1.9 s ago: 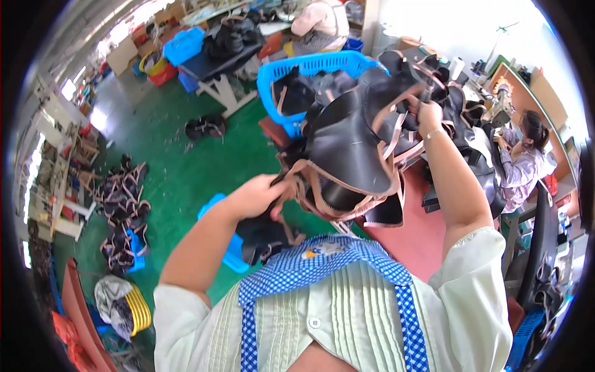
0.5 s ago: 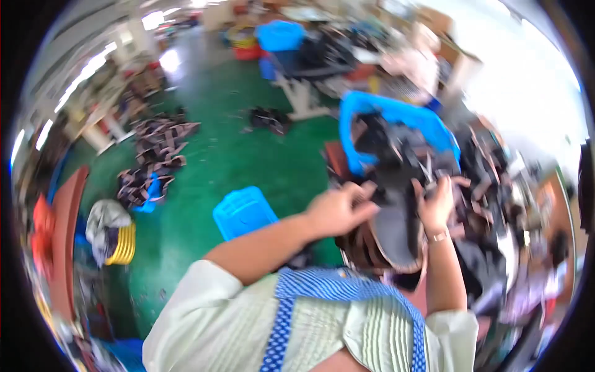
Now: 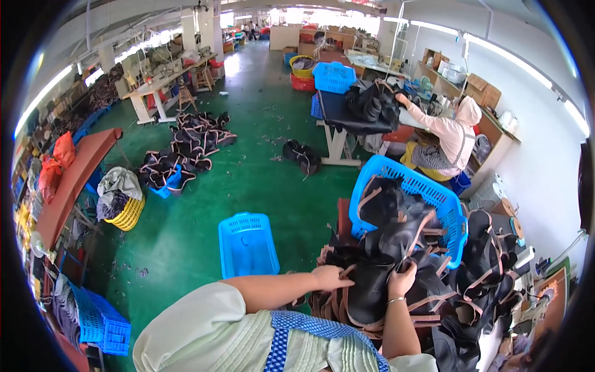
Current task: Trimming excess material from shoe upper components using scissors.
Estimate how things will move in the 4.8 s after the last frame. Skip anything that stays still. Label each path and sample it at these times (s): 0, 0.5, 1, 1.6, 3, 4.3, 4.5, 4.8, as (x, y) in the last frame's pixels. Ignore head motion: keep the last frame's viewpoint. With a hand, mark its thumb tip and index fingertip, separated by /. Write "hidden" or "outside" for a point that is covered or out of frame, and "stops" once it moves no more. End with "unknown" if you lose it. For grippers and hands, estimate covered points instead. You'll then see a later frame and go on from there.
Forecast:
black-handled scissors: (403, 263) (344, 277) (459, 293) (470, 295) (349, 306) (434, 304) (349, 342) (346, 317)
black shoe upper with tan trim: hidden (307, 238) (325, 253) hidden hidden hidden hidden hidden
black shoe upper with tan trim: hidden hidden hidden (312, 297) (291, 271) hidden hidden hidden
black shoe upper with tan trim: hidden hidden hidden (413, 290) (386, 300) (289, 294) (285, 293) (282, 294)
left hand: (353, 284)/(341, 280) (299, 183)/(313, 182) (267, 263)/(287, 228) (337, 281)/(330, 284) (316, 244)/(305, 256) (327, 285)/(324, 287) (327, 280)/(321, 285) (321, 276)/(314, 280)
right hand: (394, 265)/(411, 261) (300, 283)/(338, 264) (442, 287)/(475, 214) (465, 284)/(462, 289) (355, 295)/(331, 316) (435, 294)/(418, 305) (353, 337)/(332, 348) (346, 310)/(329, 330)

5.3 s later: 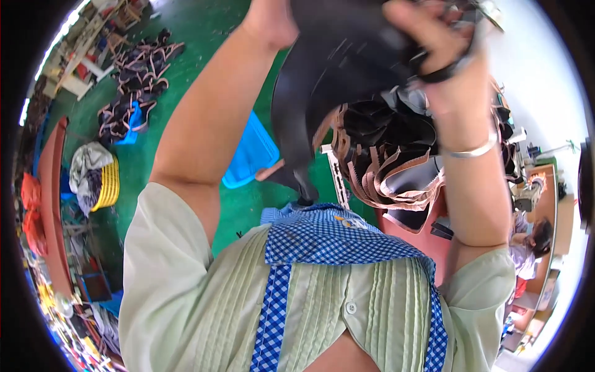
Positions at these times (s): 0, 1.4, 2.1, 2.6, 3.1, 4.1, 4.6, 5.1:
black-handled scissors: (451, 42) (408, 171) (551, 136) (480, 228) (426, 226) (428, 240) stops
stack of black shoe uppers: (390, 163) (390, 163) (390, 163) (390, 163) (390, 163) (397, 137) (414, 148) (433, 159)
black shoe upper with tan trim: hidden (339, 139) (453, 89) (429, 101) (453, 168) hidden hidden hidden
left hand: outside/(357, 4) (352, 99)/(349, 107) outside/(489, 32) (491, 93)/(499, 88) (436, 137)/(439, 122) (383, 119)/(381, 100) (403, 153)/(414, 134) (433, 164)/(453, 156)
right hand: (405, 6)/(408, 4) (409, 154)/(401, 185) (543, 92)/(539, 88) (477, 230)/(480, 237) (429, 229)/(434, 230) (433, 184)/(424, 178) unknown

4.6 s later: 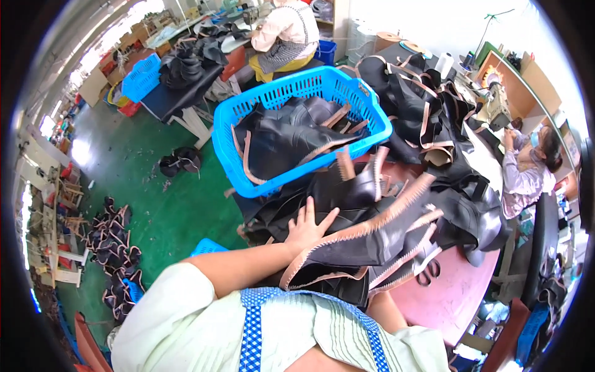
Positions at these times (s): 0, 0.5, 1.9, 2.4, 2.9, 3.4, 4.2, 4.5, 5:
blue plastic basket: (299, 128) (299, 128) (299, 128) (299, 128) (304, 146) (300, 144) (291, 145) (284, 145) (285, 157)
stack of black shoe uppers: (344, 228) (356, 266) (297, 135) (290, 118) (292, 122) (292, 122) (294, 127) (279, 130) (279, 130)
black shoe upper with tan trim: hidden hidden hidden (401, 234) (401, 234) (406, 255) (275, 81) (236, 90) (262, 113)
left hand: (336, 243)/(335, 211) (356, 270)/(375, 242) (296, 109)/(286, 96) (269, 69)/(265, 64) (247, 108)/(247, 98) (239, 106)/(242, 96) (259, 103)/(252, 95) (254, 105)/(246, 100) (238, 142)/(222, 133)

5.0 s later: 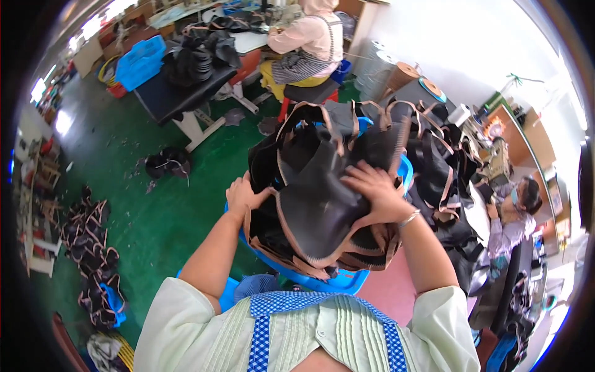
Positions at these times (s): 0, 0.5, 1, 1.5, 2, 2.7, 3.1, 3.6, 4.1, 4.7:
blue plastic basket: (321, 214) (322, 236) (312, 243) (220, 317) (194, 367) outside hidden hidden hidden hidden
stack of black shoe uppers: (321, 195) (331, 214) (312, 229) (207, 317) outside (183, 367) (183, 367) hidden hidden hidden
black shoe upper with tan trim: (335, 191) (355, 229) (334, 241) (213, 340) outside hidden hidden hidden hidden hidden
black shoe upper with tan trim: hidden hidden hidden hidden hidden hidden hidden (499, 343) (435, 201) (354, 288)
left hand: (271, 190)/(248, 171) (262, 240)/(232, 230) (249, 289)/(235, 283) (197, 359)/(201, 357) outside outside (225, 357)/(222, 356) (365, 296)/(364, 294) (387, 215)/(387, 202) (330, 306)/(327, 304)
right hand: (358, 228)/(348, 180) (424, 164)/(418, 163) (370, 199)/(360, 201) (247, 294)/(242, 284) (177, 341)/(178, 344) (258, 351)/(266, 345) unknown

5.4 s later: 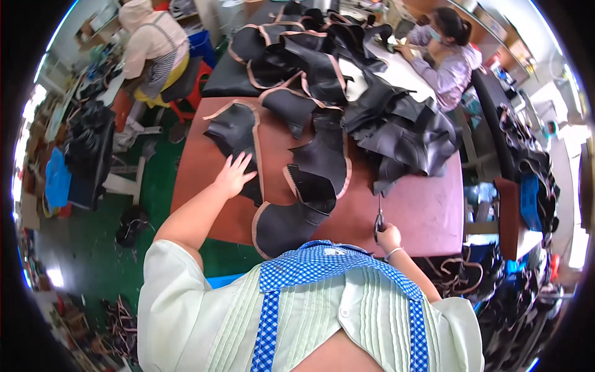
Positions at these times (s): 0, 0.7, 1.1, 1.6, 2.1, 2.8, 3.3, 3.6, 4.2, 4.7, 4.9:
black-handled scissors: (380, 219) (357, 158) (362, 205) (346, 246) (313, 259) (298, 273) (359, 227) (345, 214) (307, 224) (343, 184) (354, 187)
black shoe upper with tan trim: (235, 139) (236, 172) (295, 230) (261, 259) (262, 293) (252, 298) (226, 285) (223, 254) (263, 224) (206, 200) (213, 161)
black shoe upper with tan trim: (293, 214) (333, 196) (360, 174) (318, 235) (318, 235) (318, 235) (312, 239) (290, 231) (298, 248) (300, 243) (300, 243)
black shoe upper with tan trim: (325, 153) (325, 153) (325, 153) (325, 153) (325, 153) (325, 153) (325, 153) (325, 153) (325, 153) (310, 174) (319, 173)
left hand: (243, 178)/(254, 172) (269, 229)/(270, 227) (305, 219)/(299, 185) (258, 242)/(258, 243) (256, 283)/(252, 284) (238, 289)/(234, 295) (210, 280)/(213, 282) (206, 259)/(200, 248) (254, 252)/(254, 241) (188, 194)/(193, 184) (246, 183)/(239, 165)
right hand: (377, 233)/(380, 230) (365, 174)/(368, 170) (347, 193)/(351, 199) (335, 243)/(338, 253) (306, 250)/(317, 275) (287, 277)/(302, 285) (339, 227)/(360, 224) (327, 219)/(345, 217) (294, 240)/(312, 234) (321, 191)/(328, 186) (336, 185)/(338, 178)

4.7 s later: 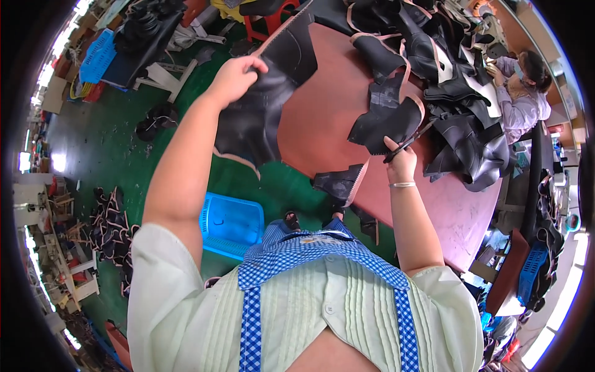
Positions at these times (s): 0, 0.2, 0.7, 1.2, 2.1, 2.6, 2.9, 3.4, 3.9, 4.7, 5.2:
black-handled scissors: (407, 143) (418, 149) (428, 148) (354, 200) (364, 181) (413, 179) (407, 164) (348, 208) (377, 175) (374, 98) (404, 143)
black shoe upper with tan trim: (260, 102) (277, 71) stops
black shoe upper with tan trim: (339, 184) (339, 184) (329, 161) (290, 206) (250, 145) (280, 93) (277, 98) stops
black shoe upper with tan trim: (386, 116) (395, 118) (408, 111) (374, 139) (374, 139) (374, 139) (371, 138) (338, 173) (309, 190) (298, 200) (309, 192)
black shoe upper with tan trim: (378, 56) (378, 56) (378, 56) (378, 56) (378, 56) (378, 56) (378, 56) (378, 56) (378, 56) (363, 119) (389, 179)
left hand: (253, 80)/(263, 73) (319, 95)/(319, 75) (319, 166)/(318, 155) (279, 209)/(280, 200) (238, 152)/(232, 144) (309, 118)/(294, 99) (339, 120)/(330, 108) (336, 170)/(320, 155) (296, 196)/(297, 169) (289, 202)/(290, 173) (296, 167)/(307, 175)
right hand: (386, 139)/(393, 138) (405, 138)/(407, 134) (422, 136)/(425, 143) (349, 187)/(348, 213) (360, 173)/(358, 195) (403, 172)/(409, 179) (390, 166)/(396, 166) (352, 219)/(350, 213) (368, 168)/(377, 187) (372, 112)/(391, 94) (367, 174)/(365, 166)

